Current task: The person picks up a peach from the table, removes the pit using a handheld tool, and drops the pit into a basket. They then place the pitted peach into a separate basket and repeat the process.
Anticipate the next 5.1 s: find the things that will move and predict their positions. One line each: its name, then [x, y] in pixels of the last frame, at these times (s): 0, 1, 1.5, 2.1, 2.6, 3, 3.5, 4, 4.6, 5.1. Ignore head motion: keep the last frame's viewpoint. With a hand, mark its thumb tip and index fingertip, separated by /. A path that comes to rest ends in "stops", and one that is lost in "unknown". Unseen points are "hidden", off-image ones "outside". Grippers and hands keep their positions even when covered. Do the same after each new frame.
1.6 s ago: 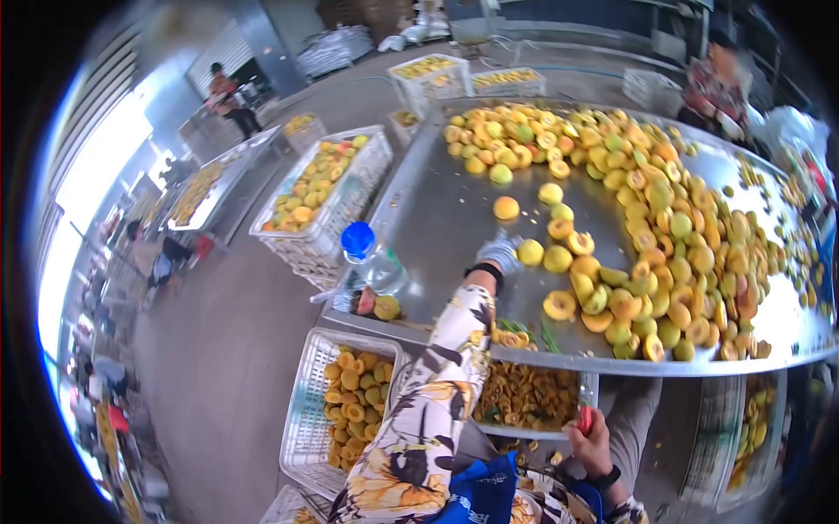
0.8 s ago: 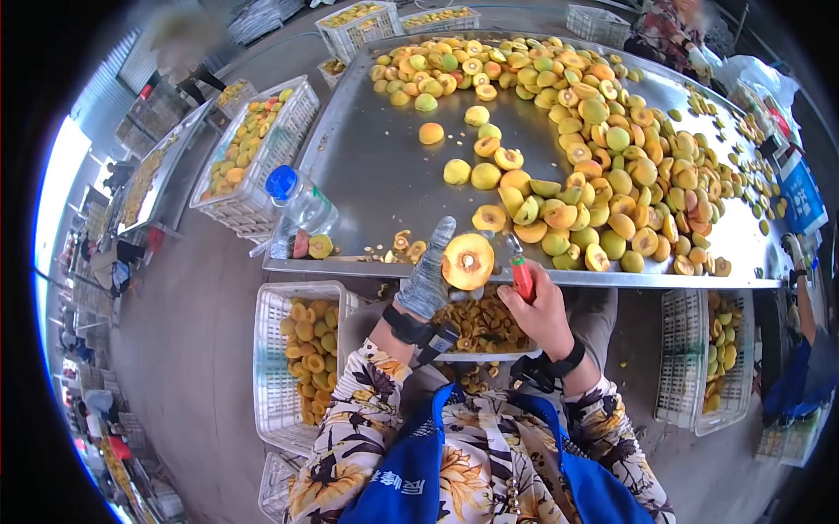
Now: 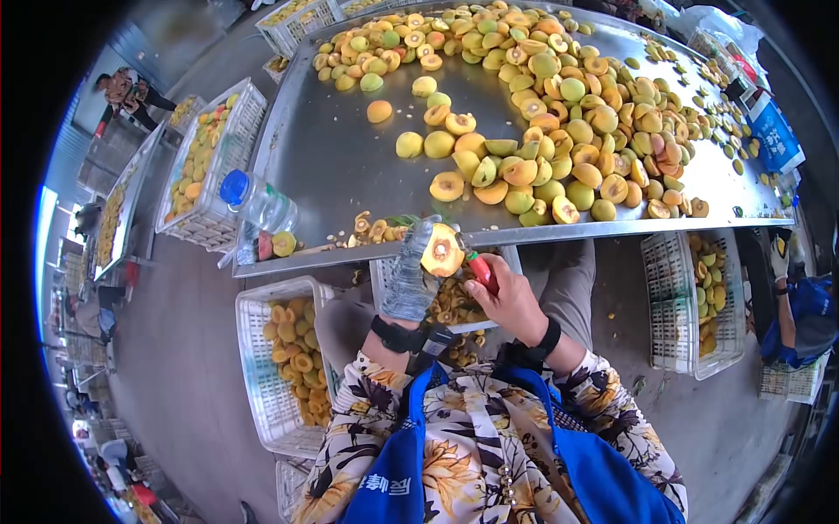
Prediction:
red-handled pitting tool: [478, 267] [457, 290] [409, 311] [434, 300] [436, 293] [435, 280] [453, 251] [461, 273] [666, 279] [549, 270]
yellow-orange peach half: [442, 250] [430, 262] [372, 294] [425, 273] [429, 267] [432, 256] [411, 243] [295, 291] hidden hidden
left hand: [429, 235]/[441, 223] [442, 254]/[431, 235] [371, 278]/[376, 273] [410, 252]/[413, 246] [417, 242]/[426, 240] [424, 230]/[433, 230] [395, 217]/[413, 220] [300, 287]/[295, 280] [435, 204]/[434, 180] [458, 202]/[452, 170]
right hand: [471, 283]/[482, 259] [459, 305]/[461, 294] [410, 331]/[413, 316] [442, 319]/[449, 306] [441, 318]/[445, 307] [434, 312]/[435, 305] [444, 283]/[443, 275] [452, 292]/[471, 282] [654, 267]/[652, 272] [533, 285]/[544, 266]

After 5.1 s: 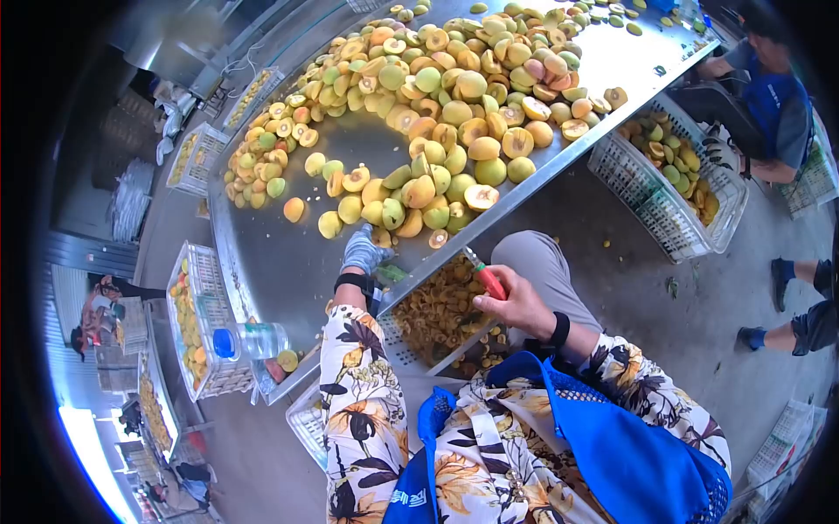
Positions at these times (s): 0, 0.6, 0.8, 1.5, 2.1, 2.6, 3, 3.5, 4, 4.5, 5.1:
red-handled pitting tool: [486, 276] [408, 271] [389, 297] [407, 330] [406, 340] [389, 349] [398, 330] [381, 365] [385, 365] [366, 341] [373, 347]
yellow peach half: [380, 237] [379, 293] [371, 305] [391, 318] [384, 325] [376, 327] [333, 346] [349, 343] [360, 337] [365, 326] [385, 318]
left hand: [394, 255]/[375, 229] [383, 314]/[357, 271] [344, 304]/[362, 290] [378, 304]/[380, 294] [364, 304]/[373, 298] [351, 305]/[369, 305] [297, 336]/[320, 326] [315, 335]/[336, 323] [319, 323]/[353, 313] [325, 326]/[345, 309] [376, 331]/[365, 313]
right hand: [476, 301]/[482, 274] [389, 302]/[389, 282] [383, 315]/[388, 288] [424, 342]/[421, 329] [415, 353]/[413, 341] [399, 381]/[396, 374] [402, 350]/[403, 335] [386, 376]/[385, 361] [403, 393]/[391, 393] [365, 355]/[361, 338] [385, 350]/[374, 340]

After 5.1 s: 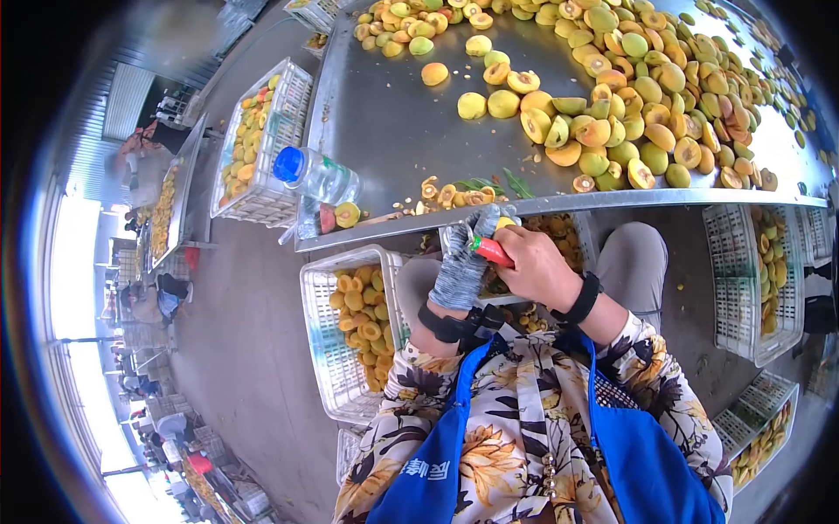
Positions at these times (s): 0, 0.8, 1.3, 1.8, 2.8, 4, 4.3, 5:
red-handled pitting tool: [490, 250] [529, 245] [589, 235] [542, 213] [524, 262] [523, 248] [521, 266] [518, 266]
golden peach half: [535, 124] [535, 124] [524, 136] [507, 208] [500, 242] [504, 225] [504, 240] [515, 234]
left hand: [490, 234]/[487, 210] [401, 201]/[392, 179] [530, 144]/[515, 117] [497, 188]/[508, 193] [506, 230]/[511, 213] [481, 206]/[492, 196] [496, 211]/[515, 213] [501, 206]/[503, 204]
right hand: [500, 260]/[497, 244] [533, 262]/[539, 246] [573, 254]/[584, 231] [521, 234]/[540, 199] [535, 280]/[538, 262] [525, 268]/[535, 254] [526, 286]/[530, 272] [514, 294]/[512, 284]

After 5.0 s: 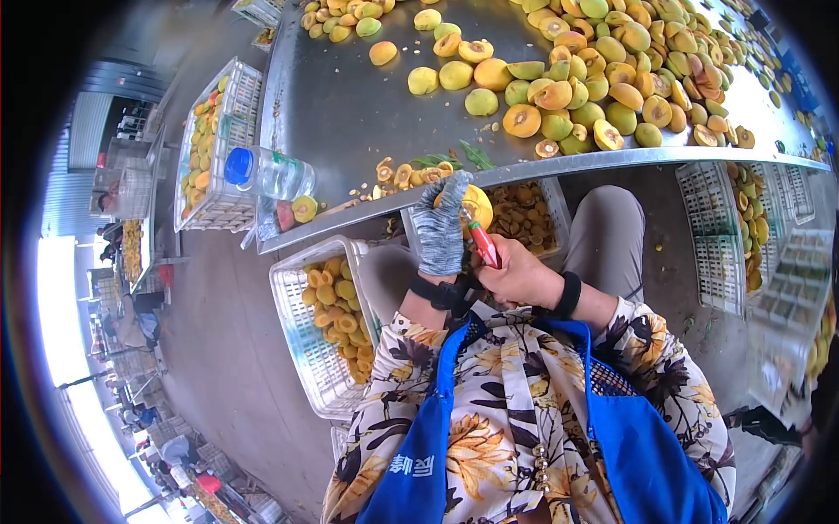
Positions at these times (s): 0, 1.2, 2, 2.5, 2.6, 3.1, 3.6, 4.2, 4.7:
red-handled pitting tool: [482, 242] [462, 256] [454, 267] [448, 269] [449, 267] [483, 238] [520, 209] [554, 170] [502, 204]
golden peach half: [475, 208] [454, 223] [451, 234] [445, 237] [446, 233] [383, 237] hidden hidden hidden
orange peach half: [522, 121] [522, 121] [522, 121] [522, 121] [522, 121] [522, 121] [522, 121] [520, 162] [461, 208]
left hand: [456, 181]/[459, 178] [434, 196]/[451, 193] [431, 207]/[446, 202] [423, 206]/[445, 210] [424, 201]/[442, 204] [345, 226]/[368, 220] [463, 141]/[437, 107] [526, 188]/[518, 113] [421, 181]/[452, 180]
right hand: [481, 272]/[478, 262] [466, 276]/[466, 259] [453, 307]/[445, 294] [447, 305]/[441, 295] [449, 298]/[444, 289] [486, 254]/[494, 246] [504, 230]/[518, 205] [534, 182]/[547, 166] [482, 227]/[505, 197]

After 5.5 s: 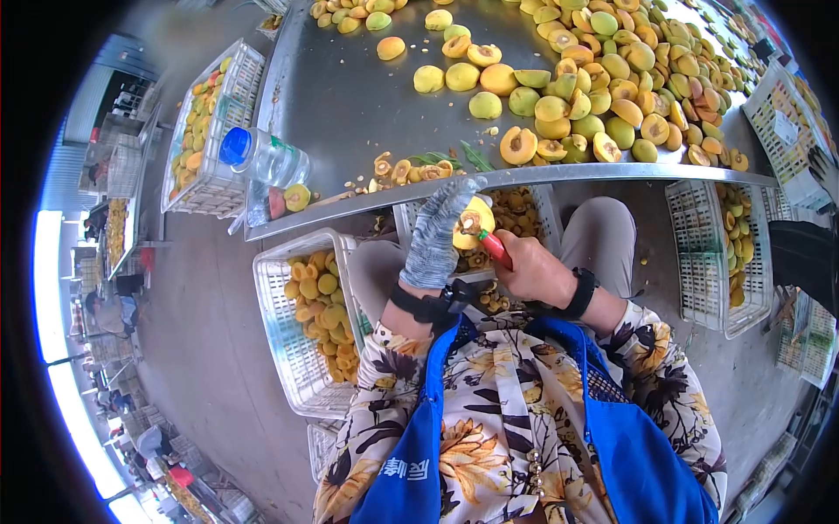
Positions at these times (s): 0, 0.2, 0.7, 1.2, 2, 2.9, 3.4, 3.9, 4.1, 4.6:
red-handled pitting tool: [493, 246] [486, 251] [475, 251] [497, 241] [584, 199] [474, 245] [479, 259] [472, 256] [470, 255] [451, 254]
orange peach half: [472, 223] [470, 228] [466, 224] [324, 263] hidden hidden hidden hidden hidden hidden
yellow peach half: [518, 145] [518, 145] [518, 145] [518, 145] [521, 140] [440, 217] [458, 233] [460, 224] [461, 224] [441, 220]
left hand: [464, 192]/[477, 191] [458, 192]/[468, 190] [457, 187]/[470, 193] [305, 243]/[308, 235] [537, 159]/[535, 131] [408, 194]/[436, 188] [456, 201]/[472, 193] [454, 197]/[461, 192] [458, 196]/[467, 192] [430, 188]/[440, 186]
right hand: [499, 264]/[498, 249] [493, 270]/[493, 256] [475, 285]/[465, 282] [501, 258]/[510, 240] [562, 209]/[563, 199] [466, 261]/[478, 240] [481, 275]/[483, 260] [469, 291]/[462, 279] [468, 291]/[462, 282] [455, 286]/[446, 282]

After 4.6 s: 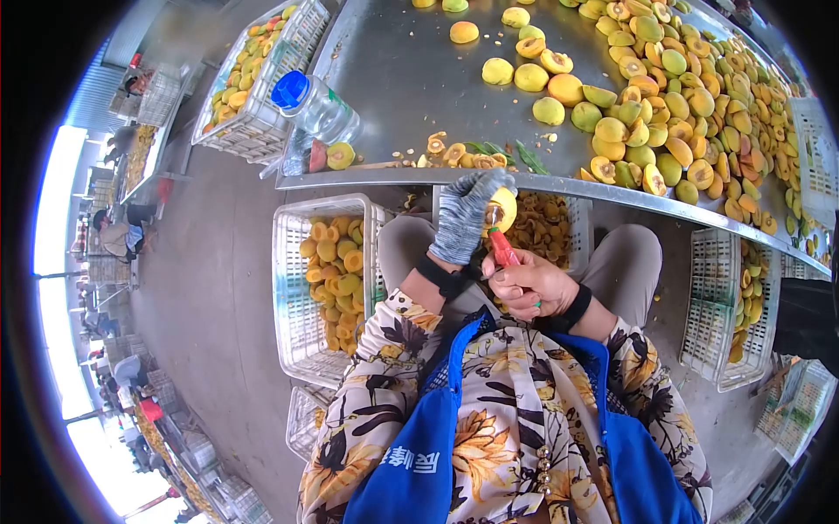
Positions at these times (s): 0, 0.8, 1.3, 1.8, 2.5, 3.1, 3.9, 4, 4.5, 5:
red-handled pitting tool: [501, 246] [554, 215] [602, 242] [546, 216] [538, 239] [532, 244] [543, 238] [542, 236] [588, 248] [545, 199]
yellow-green peach half: [548, 111] [548, 111] [551, 105] [508, 180] [526, 211] [525, 214] [349, 229] hidden hidden hidden
pale yellow peach half: [497, 71] [497, 71] [497, 71] [497, 71] [497, 71] [497, 71] [497, 71] [497, 71] [505, 71] [506, 148]
left hand: [493, 176]/[501, 177] [375, 168]/[366, 150] [563, 127]/[556, 112] [495, 140]/[518, 152] [543, 171]/[546, 188] [532, 181]/[537, 183] [341, 196]/[337, 185] [328, 211]/[321, 206] [513, 87]/[510, 66] [491, 113]/[519, 135]
right hand: [498, 278]/[489, 272] [544, 231]/[560, 229] [591, 257]/[603, 240] [536, 234]/[548, 218] [538, 261]/[542, 250] [525, 266]/[521, 258] [543, 256]/[550, 250] [539, 256]/[550, 249] [577, 268]/[585, 250] [540, 220]/[549, 194]

